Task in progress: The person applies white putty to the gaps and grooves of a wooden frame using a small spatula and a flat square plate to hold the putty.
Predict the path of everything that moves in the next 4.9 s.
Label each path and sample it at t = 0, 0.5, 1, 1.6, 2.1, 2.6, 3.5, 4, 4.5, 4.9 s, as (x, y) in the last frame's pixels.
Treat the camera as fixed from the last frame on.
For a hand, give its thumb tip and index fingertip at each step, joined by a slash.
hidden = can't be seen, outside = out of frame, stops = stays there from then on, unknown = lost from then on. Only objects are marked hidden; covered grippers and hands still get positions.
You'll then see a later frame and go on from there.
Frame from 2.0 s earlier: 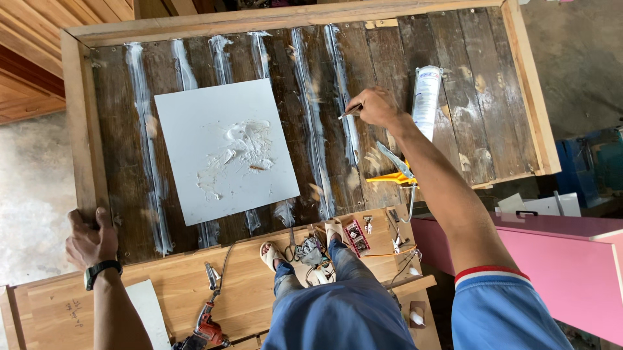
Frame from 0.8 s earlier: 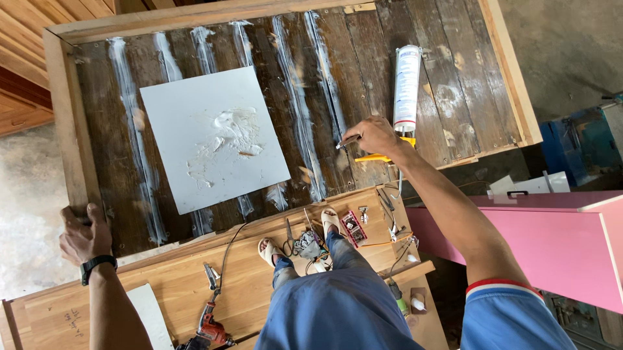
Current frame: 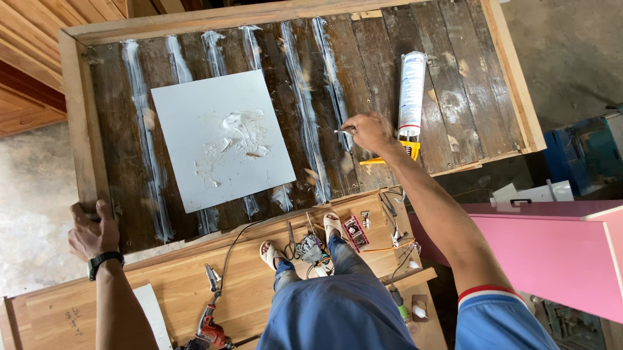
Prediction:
small flat putty spatula: (346, 130) (356, 132) (342, 132) (347, 141) (340, 105) hidden hidden (340, 93) (328, 55) (340, 55)
right hand: (351, 128)/(341, 128) (362, 133)/(352, 125) (351, 145)/(346, 143) (355, 137)/(347, 136) (353, 94)/(345, 101) (341, 96)/(347, 104) (344, 85)/(344, 85) (337, 73)/(340, 76) (341, 40)/(337, 40) (343, 62)/(339, 51)

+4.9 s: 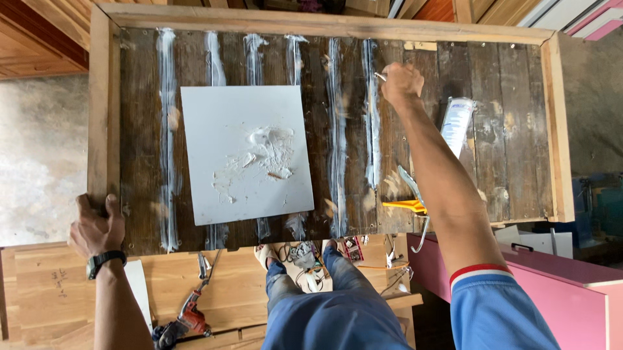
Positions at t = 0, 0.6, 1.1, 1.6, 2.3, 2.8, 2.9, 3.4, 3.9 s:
small flat putty spatula: (384, 78) (364, 116) (482, 196) (488, 240) (487, 196) (487, 181) (488, 179) (460, 198) (417, 219)
yellow caulking gun with white tube: (451, 148) (451, 148) (451, 148) (439, 170) (438, 173) (442, 178) (441, 185) (240, 198) (145, 172)
left hand: (108, 197)/(95, 206) (105, 192)/(92, 204) (200, 217)/(194, 205) (455, 195)/(433, 155) (437, 195)/(419, 176) (441, 207)/(428, 196) (434, 213)/(427, 208) (251, 216)/(229, 207) (154, 196)/(137, 179)
right hand: (385, 86)/(382, 73) (378, 124)/(361, 120) (491, 200)/(504, 202) (494, 250)/(487, 240) (498, 200)/(485, 192) (500, 188)/(481, 173) (499, 183)/(478, 174) (473, 201)/(453, 192) (427, 222)/(414, 215)

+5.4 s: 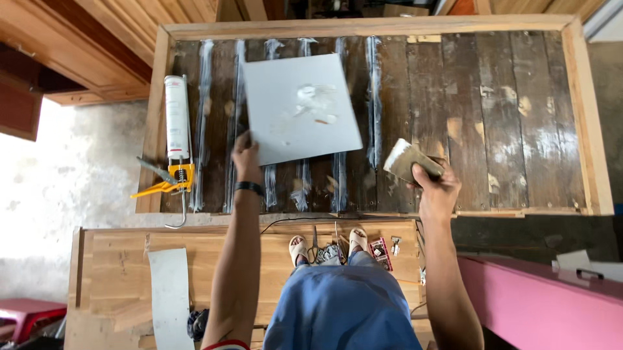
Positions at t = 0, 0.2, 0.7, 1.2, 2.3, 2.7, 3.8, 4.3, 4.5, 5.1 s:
small flat putty spatula: (411, 162) (397, 148) (364, 99) (352, 105) (389, 170) (388, 180) (397, 178) (383, 167) (383, 173) (383, 200)
flat square white putty plate: (301, 109) (322, 114) (334, 126) (329, 128) (266, 140) stops
left hand: (258, 143)/(252, 131) (278, 146)/(272, 133) (286, 162)/(281, 146) (276, 157)/(274, 143) (216, 180)/(214, 170) (219, 187)/(217, 177) (222, 188)/(222, 181) (218, 190)/(222, 185) (216, 190)/(220, 185) (209, 186)/(213, 180)
right hand: (412, 165)/(422, 161) (395, 145)/(397, 142) (371, 99)/(358, 99) (363, 103)/(347, 106) (398, 174)/(387, 166) (398, 190)/(388, 184) (405, 183)/(392, 184) (390, 168)/(381, 168) (396, 174)/(384, 172) (393, 194)/(379, 196)

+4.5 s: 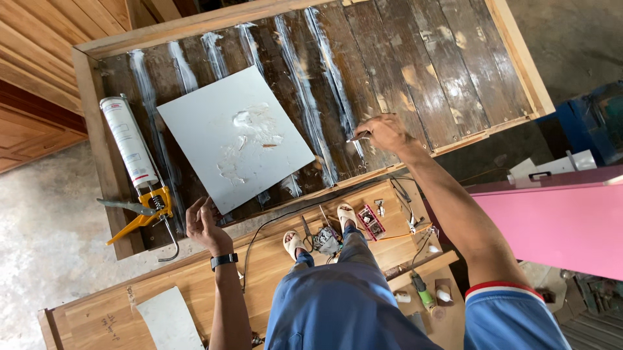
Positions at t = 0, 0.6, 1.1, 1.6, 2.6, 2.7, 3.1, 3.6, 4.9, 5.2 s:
small flat putty spatula: (358, 137) (369, 161) (382, 165) (364, 174) (367, 167) (365, 166) (373, 142) (348, 158) (321, 159) (347, 125)
flat square white putty plate: (236, 139) (236, 139) (236, 139) (236, 139) (236, 139) (236, 139) (236, 139) (238, 138) (211, 157) (211, 165)
left hand: (201, 205)/(203, 199) (192, 203)/(194, 195) (194, 203)/(196, 195) (195, 203)/(196, 197) (199, 203)/(198, 196) (200, 202)/(199, 195) (203, 196)/(200, 187) (212, 189)/(210, 182) (216, 236)/(198, 222) (223, 247)/(208, 235)
right hand: (371, 134)/(359, 136) (376, 152)/(364, 158) (382, 168)/(377, 165) (367, 194)/(359, 181) (369, 170)/(371, 170) (363, 172)/(364, 171) (375, 153)/(378, 153) (341, 175)/(340, 177) (324, 141)/(320, 154) (351, 115)/(351, 120)

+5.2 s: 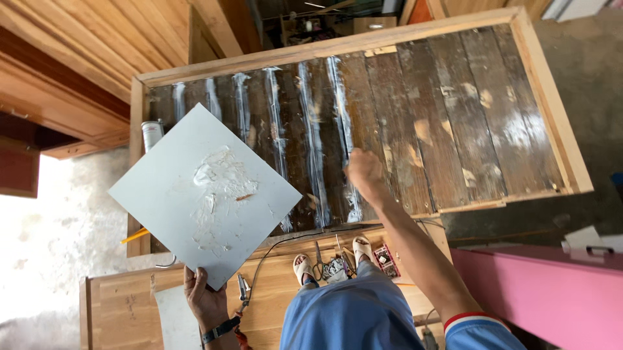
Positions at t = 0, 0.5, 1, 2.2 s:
small flat putty spatula: (347, 171) (344, 134) (348, 82) (311, 141)
flat square white putty plate: (204, 194) (213, 215) (234, 257) (303, 176)
left hand: (204, 268)/(195, 254) (220, 288)/(207, 276) (246, 332)/(235, 317) (285, 235)/(280, 226)
right hand: (351, 162)/(352, 166) (349, 122)/(345, 130) (352, 75)/(352, 77) (318, 136)/(308, 138)

